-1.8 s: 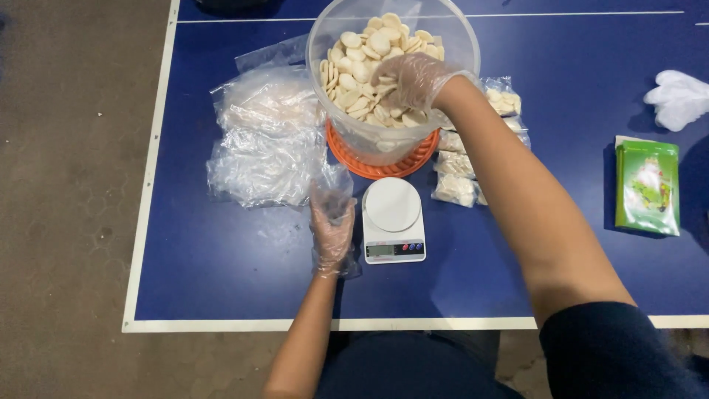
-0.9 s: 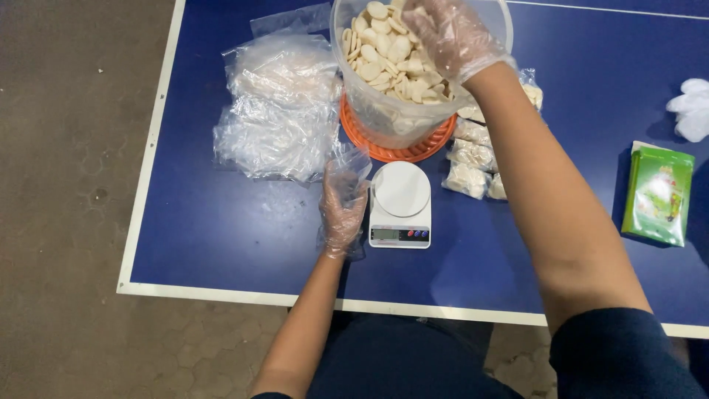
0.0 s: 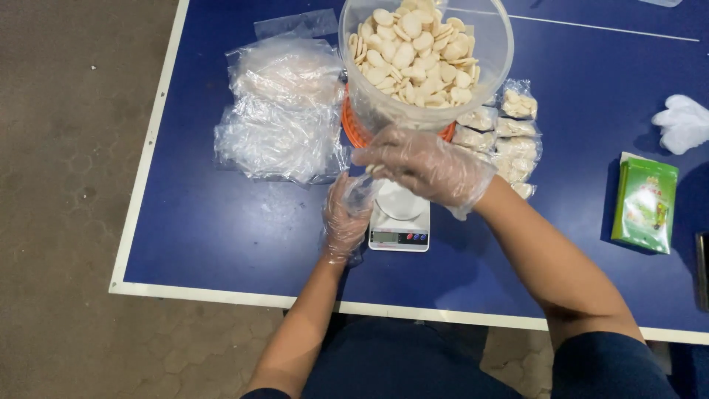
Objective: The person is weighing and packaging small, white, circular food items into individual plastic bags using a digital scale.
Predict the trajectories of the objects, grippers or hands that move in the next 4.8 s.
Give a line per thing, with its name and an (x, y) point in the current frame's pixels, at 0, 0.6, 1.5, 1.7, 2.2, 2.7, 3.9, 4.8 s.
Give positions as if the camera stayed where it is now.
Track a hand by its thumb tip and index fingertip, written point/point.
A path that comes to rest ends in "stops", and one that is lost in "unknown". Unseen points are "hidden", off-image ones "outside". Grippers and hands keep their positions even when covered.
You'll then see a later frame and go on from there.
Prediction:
handful of white round crackers: (377, 168) (374, 183) hidden hidden hidden hidden hidden hidden
right hand: (373, 170)/(357, 160) (368, 191)/(374, 183) (371, 196)/(368, 193) (366, 210)/(365, 197) (385, 74)/(377, 74) (401, 101)/(395, 70) (420, 75)/(419, 71) (382, 125)/(385, 102)

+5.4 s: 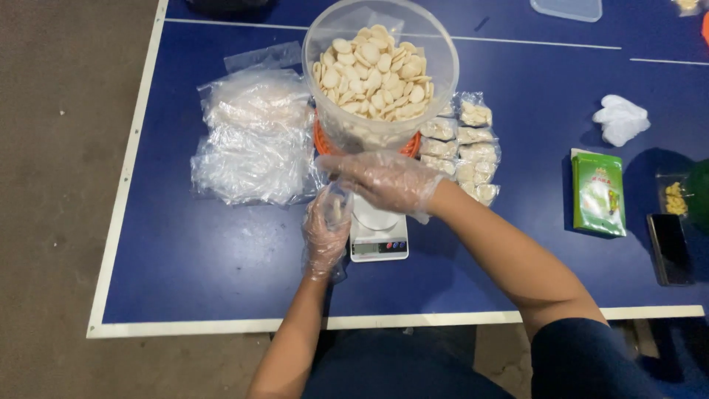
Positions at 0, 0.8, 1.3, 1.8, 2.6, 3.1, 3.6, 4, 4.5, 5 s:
right hand: (342, 181)/(315, 164) (343, 202)/(348, 193) (365, 115)/(382, 82) (363, 135)/(372, 103) (365, 94)/(364, 86) (339, 144)/(346, 136) (339, 206)/(345, 195) (337, 172)/(328, 161) (339, 171)/(332, 166) (377, 129)/(356, 100)

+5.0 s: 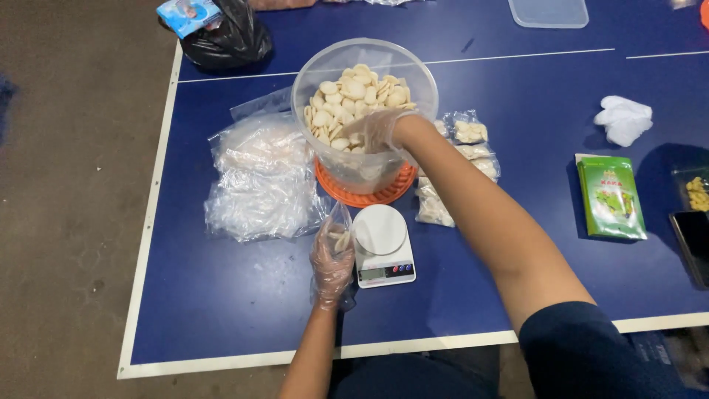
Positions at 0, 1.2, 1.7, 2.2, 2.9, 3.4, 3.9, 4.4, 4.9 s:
handful of white round crackers: hidden hidden hidden (358, 108) (337, 207) hidden hidden hidden hidden
handful of white round crackers: hidden hidden hidden hidden hidden hidden (362, 128) (354, 78) (329, 218)
right hand: (368, 160)/(347, 134) (349, 144)/(353, 131) (357, 125)/(354, 111) (361, 125)/(356, 108) (339, 210)/(330, 202) (368, 162)/(355, 120) (359, 142)/(361, 132) (356, 92)/(348, 81) (328, 211)/(324, 212)

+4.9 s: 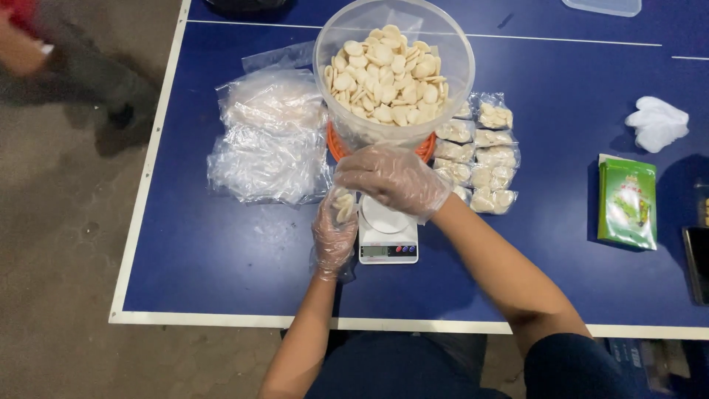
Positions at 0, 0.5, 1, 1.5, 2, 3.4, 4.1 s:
right hand: (344, 181)/(339, 181) (379, 135)/(360, 93) (371, 130)/(370, 98) (376, 124)/(373, 98) (371, 99)/(375, 99) (354, 213)/(362, 206) (357, 129)/(357, 129)

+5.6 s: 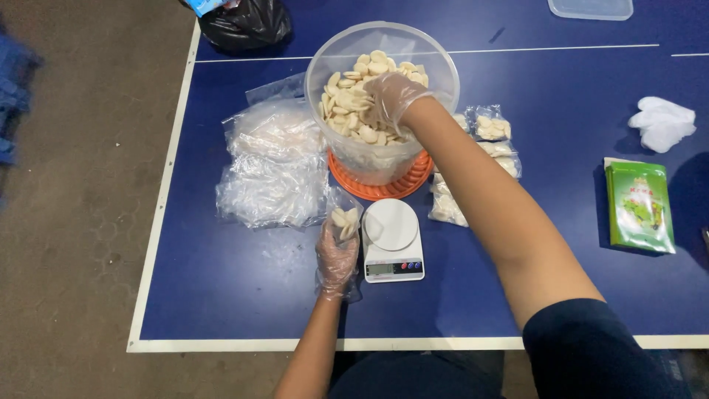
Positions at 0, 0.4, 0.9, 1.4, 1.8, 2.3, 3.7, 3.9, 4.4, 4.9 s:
small clear plastic bag: (346, 218) (346, 218) (348, 220) (347, 221) (347, 221) (347, 225) (330, 227) (331, 224) (336, 228) (340, 223)
handful of white round crackers: hidden hidden hidden (365, 97) (355, 75) (349, 209) hidden hidden hidden hidden
left hand: (354, 232)/(334, 213) (355, 231)/(336, 210) (355, 230)/(339, 213) (354, 230)/(339, 214) (354, 232)/(338, 215) (355, 226)/(338, 218) (336, 221)/(317, 221) (337, 221)/(320, 221) (351, 225)/(332, 220) (351, 224)/(335, 219)
right hand: (367, 118)/(369, 91) (363, 95)/(381, 90) (358, 117)/(345, 101) (364, 120)/(359, 93) (346, 63)/(343, 60) (350, 198)/(341, 194) (345, 210)/(347, 212) (349, 215)/(346, 211) (337, 217)/(332, 207) (389, 147)/(387, 126)

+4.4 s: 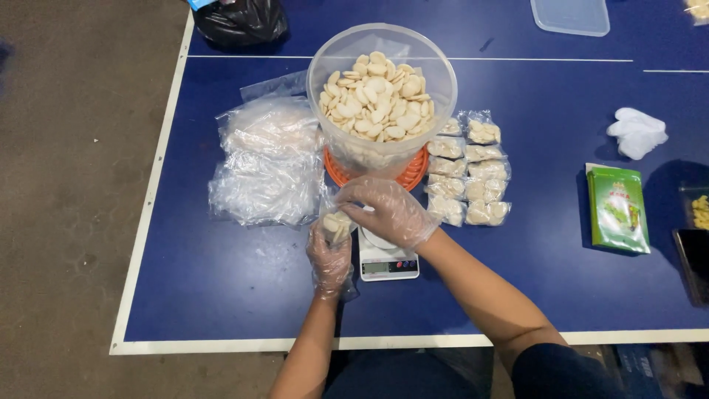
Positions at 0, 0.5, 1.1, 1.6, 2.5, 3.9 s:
right hand: (339, 210)/(334, 200) (389, 144)/(387, 124) (378, 119)/(377, 92) (381, 83)/(382, 66) (385, 104)/(375, 86) (377, 134)/(390, 120)

